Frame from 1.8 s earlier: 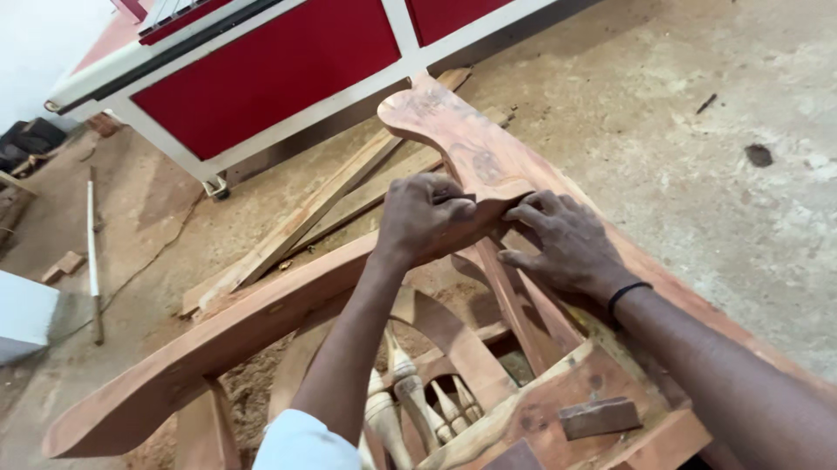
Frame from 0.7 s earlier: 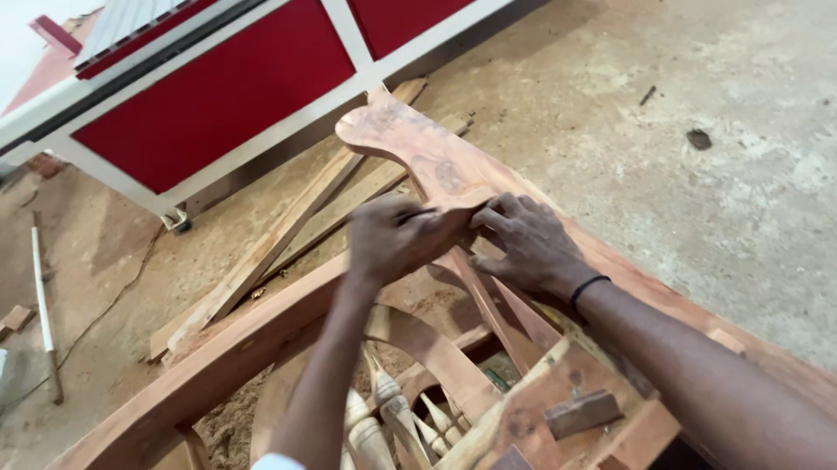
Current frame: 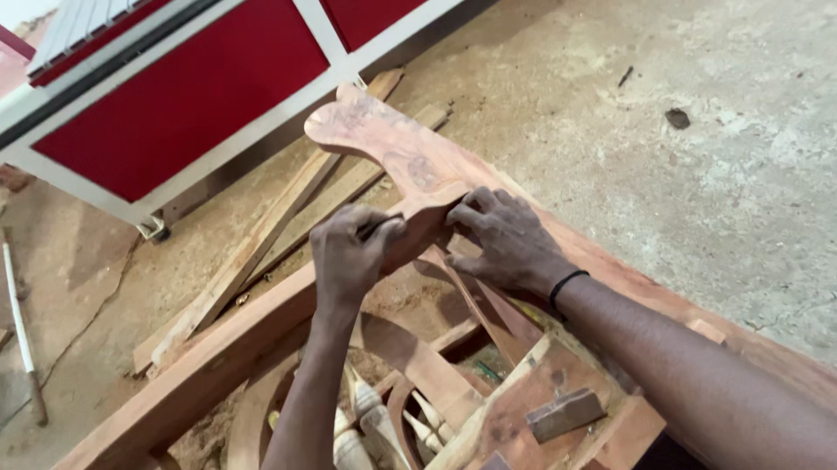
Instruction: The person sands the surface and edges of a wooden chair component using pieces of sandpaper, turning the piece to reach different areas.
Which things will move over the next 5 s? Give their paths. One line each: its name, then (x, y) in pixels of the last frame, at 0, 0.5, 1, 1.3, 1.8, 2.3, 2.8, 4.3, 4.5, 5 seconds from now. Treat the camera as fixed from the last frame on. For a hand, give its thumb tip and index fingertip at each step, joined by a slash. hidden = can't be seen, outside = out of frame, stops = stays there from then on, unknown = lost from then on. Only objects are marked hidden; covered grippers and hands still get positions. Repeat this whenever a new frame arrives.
small brown sandpaper piece: (385, 221) (410, 206) (414, 203) (379, 226) (374, 225) (411, 194) (418, 193) (411, 193) (373, 227) (375, 221)
left hand: (399, 221)/(392, 215) (428, 204)/(416, 204) (424, 203)/(421, 201) (390, 230)/(384, 223) (389, 233)/(382, 225) (424, 198)/(419, 195) (428, 199)/(422, 197) (423, 195)/(416, 194) (386, 231)/(380, 234) (390, 228)/(382, 227)

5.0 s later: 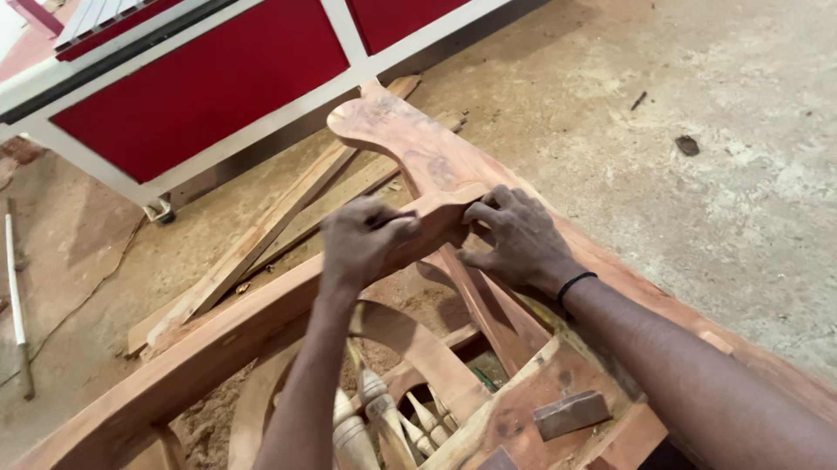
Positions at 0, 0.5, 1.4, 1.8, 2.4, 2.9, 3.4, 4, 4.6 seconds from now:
small brown sandpaper piece: (399, 215) (406, 218) (435, 196) (438, 191) (435, 202) (425, 202) (420, 207) (394, 224) (432, 197)
left hand: (413, 223)/(405, 222) (422, 222)/(414, 222) (447, 199)/(437, 197) (449, 199)/(443, 198) (446, 207)/(437, 205) (435, 207)/(424, 205) (434, 213)/(424, 210) (409, 229)/(400, 225) (444, 203)/(433, 206)

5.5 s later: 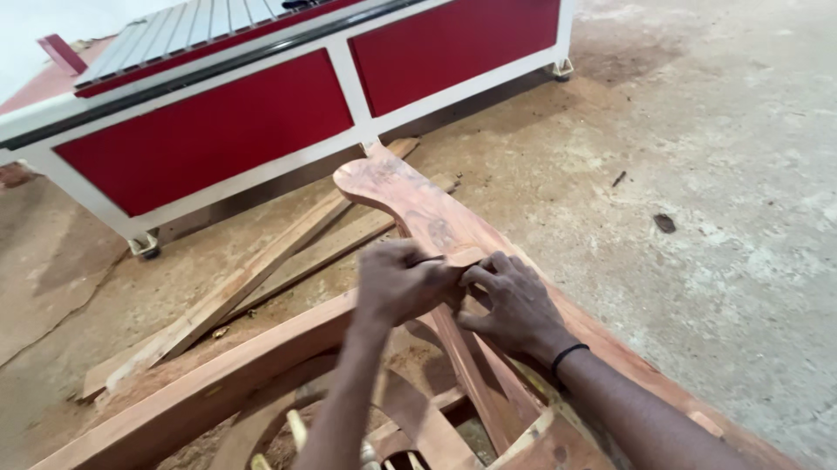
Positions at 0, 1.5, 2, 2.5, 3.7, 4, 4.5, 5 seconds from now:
small brown sandpaper piece: (430, 260) (339, 301) (299, 305) (400, 305) (423, 286) (443, 283) (425, 288) hidden
left hand: (442, 265)/(432, 269) (359, 307)/(348, 308) (312, 310)/(308, 304) (405, 306)/(401, 289) (398, 326)/(347, 292) (449, 307)/(430, 265) (224, 395)/(171, 365) (212, 388)/(184, 361)
right hand: (461, 316)/(469, 283) (456, 318)/(465, 284) (455, 313)/(462, 279) (457, 307)/(462, 253) (442, 299)/(436, 270) (439, 293)/(450, 273) (425, 298)/(416, 263) (295, 373)/(253, 334)

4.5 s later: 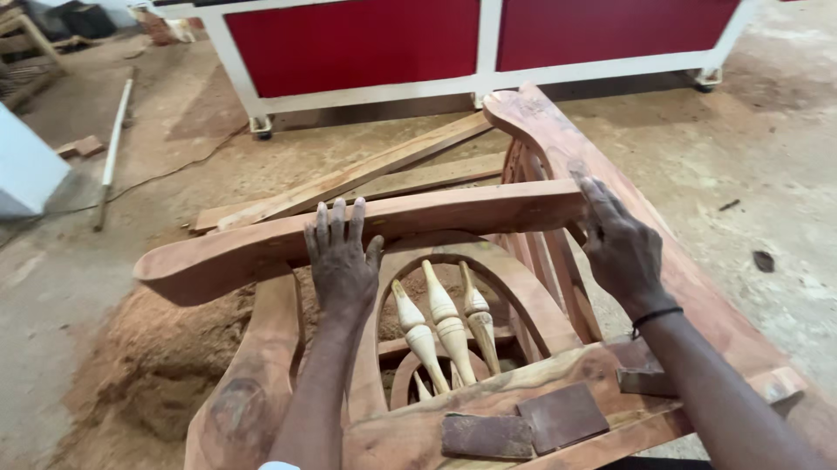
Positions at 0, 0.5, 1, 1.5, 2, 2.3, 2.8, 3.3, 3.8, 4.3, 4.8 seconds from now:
small brown sandpaper piece: (586, 202) hidden hidden hidden hidden hidden (535, 189) (501, 193) (544, 194) (564, 195) (564, 189)
left hand: (384, 239)/(359, 199) (376, 230)/(363, 202) stops
right hand: (585, 210)/(586, 180) (441, 242)/(420, 200) (454, 235)/(436, 198) (443, 235)/(426, 194) (486, 229)/(477, 185) (523, 214)/(499, 184) (538, 196)/(539, 177) (512, 201)/(500, 188) (546, 202)/(542, 187) (557, 198)/(558, 187) (549, 199)/(562, 190)

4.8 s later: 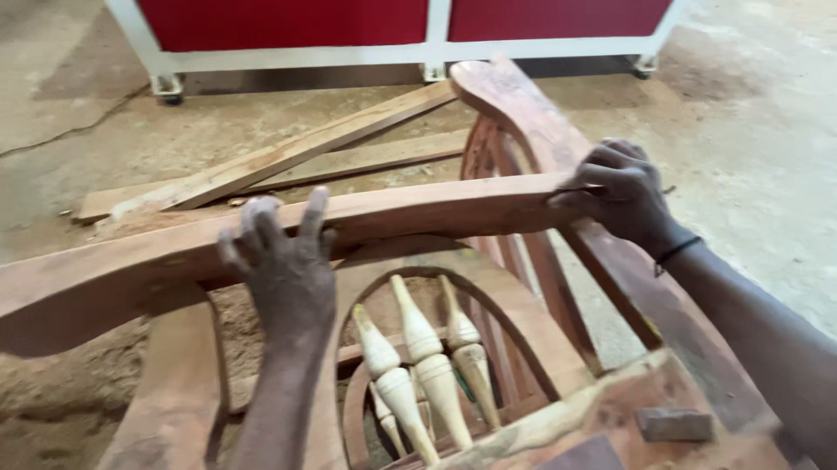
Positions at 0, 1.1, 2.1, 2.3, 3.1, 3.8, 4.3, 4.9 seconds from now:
small brown sandpaper piece: (570, 192) (486, 193) (465, 194) (344, 209) hidden hidden hidden hidden
left hand: (333, 226)/(321, 189) (335, 225)/(315, 186) (305, 240)/(152, 238) (311, 240)/(142, 255) (229, 276)/(164, 287) (278, 262)/(245, 272) (268, 277)/(260, 272) (230, 248)/(214, 263)
right hand: (552, 203)/(566, 192) (477, 205)/(477, 177) (461, 204)/(456, 180) (350, 221)/(339, 195) (290, 231)/(276, 205) (118, 269)/(74, 246) (63, 296)/(17, 285) (149, 266)/(101, 225)

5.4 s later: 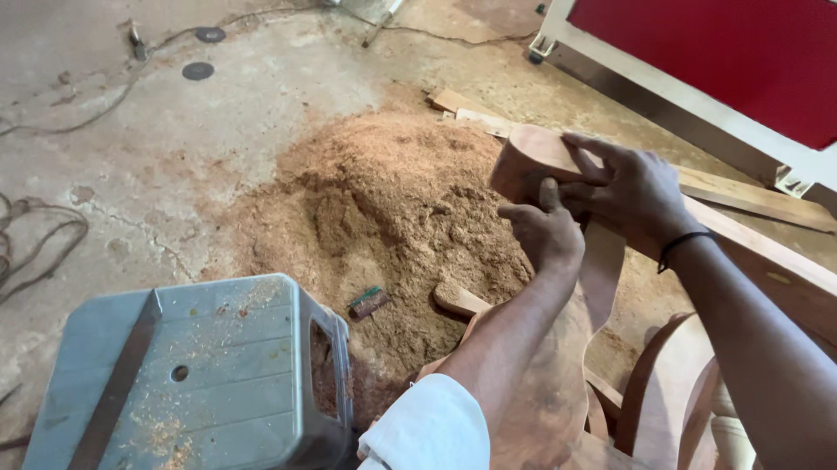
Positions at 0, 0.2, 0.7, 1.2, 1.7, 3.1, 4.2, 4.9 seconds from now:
small brown sandpaper piece: hidden hidden hidden (525, 219) outside hidden hidden outside
left hand: (550, 181)/(518, 206) (547, 183)/(518, 201) (516, 188)/(496, 200) (524, 197)/(506, 200) outside outside outside/(667, 458) outside/(790, 428)
right hand: (559, 195)/(569, 134) (600, 203)/(595, 158) (558, 198)/(565, 158) outside outside outside outside outside

